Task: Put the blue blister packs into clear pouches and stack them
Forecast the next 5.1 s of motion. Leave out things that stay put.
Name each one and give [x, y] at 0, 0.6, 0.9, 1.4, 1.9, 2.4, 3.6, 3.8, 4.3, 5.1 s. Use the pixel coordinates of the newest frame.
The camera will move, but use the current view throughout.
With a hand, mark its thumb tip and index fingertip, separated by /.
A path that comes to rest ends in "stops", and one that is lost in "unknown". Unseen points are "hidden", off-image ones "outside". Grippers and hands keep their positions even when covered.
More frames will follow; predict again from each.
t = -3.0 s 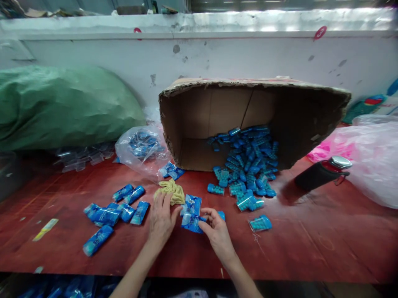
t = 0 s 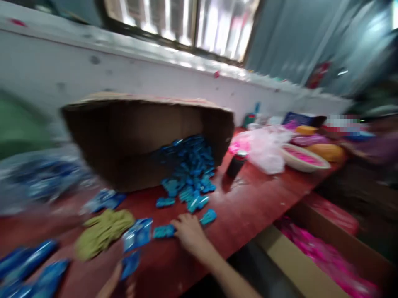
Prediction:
blue blister pack: [165, 232] [156, 231] [148, 247] [134, 272] [133, 270] [135, 270] [130, 257] [131, 260] [136, 261] outside
blue printed pouch: [130, 268] [126, 269] [124, 269] [121, 273] [125, 271] [125, 271] [131, 257] [132, 260] [136, 261] outside
right hand: [174, 231]/[171, 226] [160, 240]/[154, 231] [152, 253]/[148, 235] [143, 277]/[130, 262] [145, 275]/[129, 266] [144, 277]/[130, 266] [140, 264]/[142, 239] [140, 266]/[142, 237] [142, 270]/[137, 240] [134, 239]/[131, 225]

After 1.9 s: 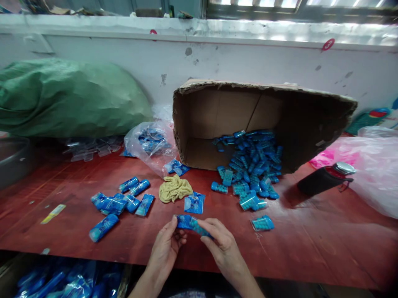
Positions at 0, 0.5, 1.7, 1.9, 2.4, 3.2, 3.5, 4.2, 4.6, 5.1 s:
blue blister pack: [200, 228] [200, 228] [194, 216] [195, 219] [196, 221] [134, 196] stops
blue printed pouch: [187, 223] [188, 223] [194, 216] [194, 219] [196, 222] [134, 196] stops
left hand: [180, 218]/[180, 223] [180, 218]/[181, 223] [193, 210]/[196, 206] [195, 214]/[198, 208] [198, 215]/[202, 212] [151, 197]/[157, 193] [178, 191]/[176, 183] [182, 209]/[180, 204] [191, 213]/[186, 209] [193, 210]/[192, 212]
right hand: [205, 236]/[196, 223] [204, 237]/[196, 223] [203, 226]/[204, 208] [203, 227]/[204, 206] [202, 231]/[201, 207] [195, 204]/[194, 193] [179, 192]/[176, 180] [195, 205]/[194, 201] [198, 207]/[194, 204] [198, 207]/[198, 211]

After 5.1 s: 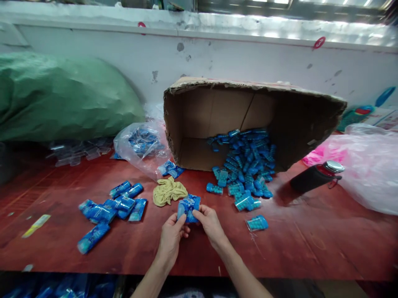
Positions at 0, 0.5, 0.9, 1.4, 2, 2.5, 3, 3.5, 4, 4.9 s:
blue blister pack: [257, 223] [257, 223] [257, 223] [228, 222] [204, 228] [203, 230] [202, 234] [194, 230] [190, 224] [194, 232]
blue printed pouch: [188, 211] [188, 214] [191, 213] [188, 215] [188, 220] [187, 222] [189, 226] [187, 224] [188, 223] [194, 233]
left hand: [188, 214]/[187, 216] [189, 214]/[187, 215] [193, 218]/[190, 220] [185, 219]/[186, 226] [185, 220]/[185, 226] [185, 219]/[185, 221] [187, 221]/[187, 221] [187, 219]/[187, 216] [188, 220]/[189, 219] [192, 226]/[196, 221]
right hand: [193, 211]/[193, 215] [194, 213]/[192, 220] [203, 215]/[203, 226] [226, 221]/[229, 217] [205, 220]/[199, 219] [203, 222]/[198, 220] [201, 222]/[196, 222] [196, 237]/[192, 222] [195, 234]/[193, 225] [200, 248]/[196, 213]

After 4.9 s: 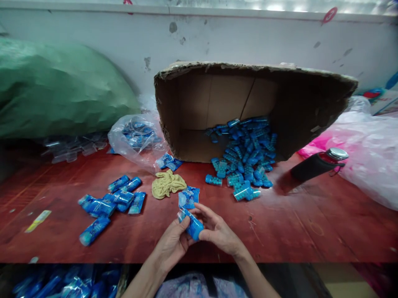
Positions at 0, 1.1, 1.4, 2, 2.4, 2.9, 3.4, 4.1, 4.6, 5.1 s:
blue blister pack: [192, 224] [190, 224] [188, 224] [188, 224] [189, 223] [184, 219] [118, 197] stops
blue printed pouch: [192, 224] [190, 224] [188, 224] [188, 224] [189, 223] [184, 219] [118, 197] stops
left hand: [190, 217]/[195, 212] [193, 220]/[197, 215] [193, 222]/[196, 214] [193, 222]/[198, 218] [194, 224]/[199, 220] [187, 219]/[198, 219] [156, 193]/[149, 183] [170, 194]/[165, 184] [184, 207]/[185, 208] [186, 204]/[186, 207]
right hand: [197, 239]/[194, 205] [197, 235]/[193, 208] [196, 236]/[192, 208] [194, 235]/[191, 208] [195, 235]/[192, 207] [192, 227]/[187, 213] [176, 188]/[179, 180] [191, 199]/[189, 199] [188, 206]/[187, 202] [189, 204]/[189, 212]

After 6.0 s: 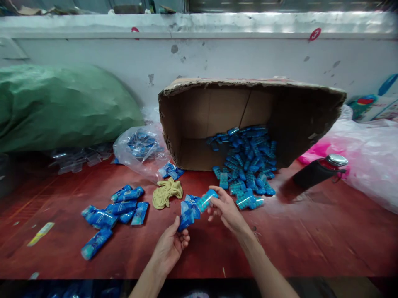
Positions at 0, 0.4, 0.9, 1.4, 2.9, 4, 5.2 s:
blue blister pack: [207, 199] [205, 210] [203, 214] [196, 222] [187, 226] [124, 203] [124, 203]
blue printed pouch: [186, 217] [186, 217] [186, 219] [193, 222] [187, 226] [124, 203] [124, 203]
left hand: [181, 218]/[183, 223] [182, 217]/[183, 222] [182, 217]/[183, 222] [185, 217]/[187, 217] [184, 221]/[190, 218] [190, 215]/[190, 215] [170, 187]/[170, 180]
right hand: [209, 198]/[208, 187] [210, 212]/[211, 198] [209, 218]/[211, 202] [199, 234]/[202, 219] [199, 232]/[196, 216] [194, 218]/[193, 204] [199, 210]/[198, 214]

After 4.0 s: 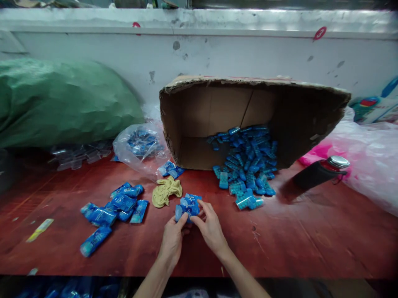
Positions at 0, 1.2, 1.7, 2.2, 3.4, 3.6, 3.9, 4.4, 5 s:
blue printed pouch: [186, 212] [192, 209] [176, 214] [176, 216] [200, 210] [206, 209] [212, 185] [218, 176] [191, 209]
bunch of blue blister packs: [244, 184] [244, 184] [244, 184] [244, 184] [244, 184] [244, 184] [244, 184] [235, 186] [235, 198]
left hand: [189, 214]/[189, 214] [170, 186]/[170, 179] [182, 212]/[179, 217] [183, 214]/[180, 216] [206, 207]/[199, 206] [213, 208]/[208, 208] [214, 183]/[211, 187] [221, 175]/[218, 177] [192, 211]/[194, 216]
right hand: [193, 217]/[192, 204] [198, 209]/[198, 214] [186, 203]/[185, 198] [185, 190]/[181, 194] [209, 203]/[209, 214] [215, 202]/[218, 214] [247, 181]/[242, 185] [246, 180]/[246, 176] [232, 223]/[227, 214]

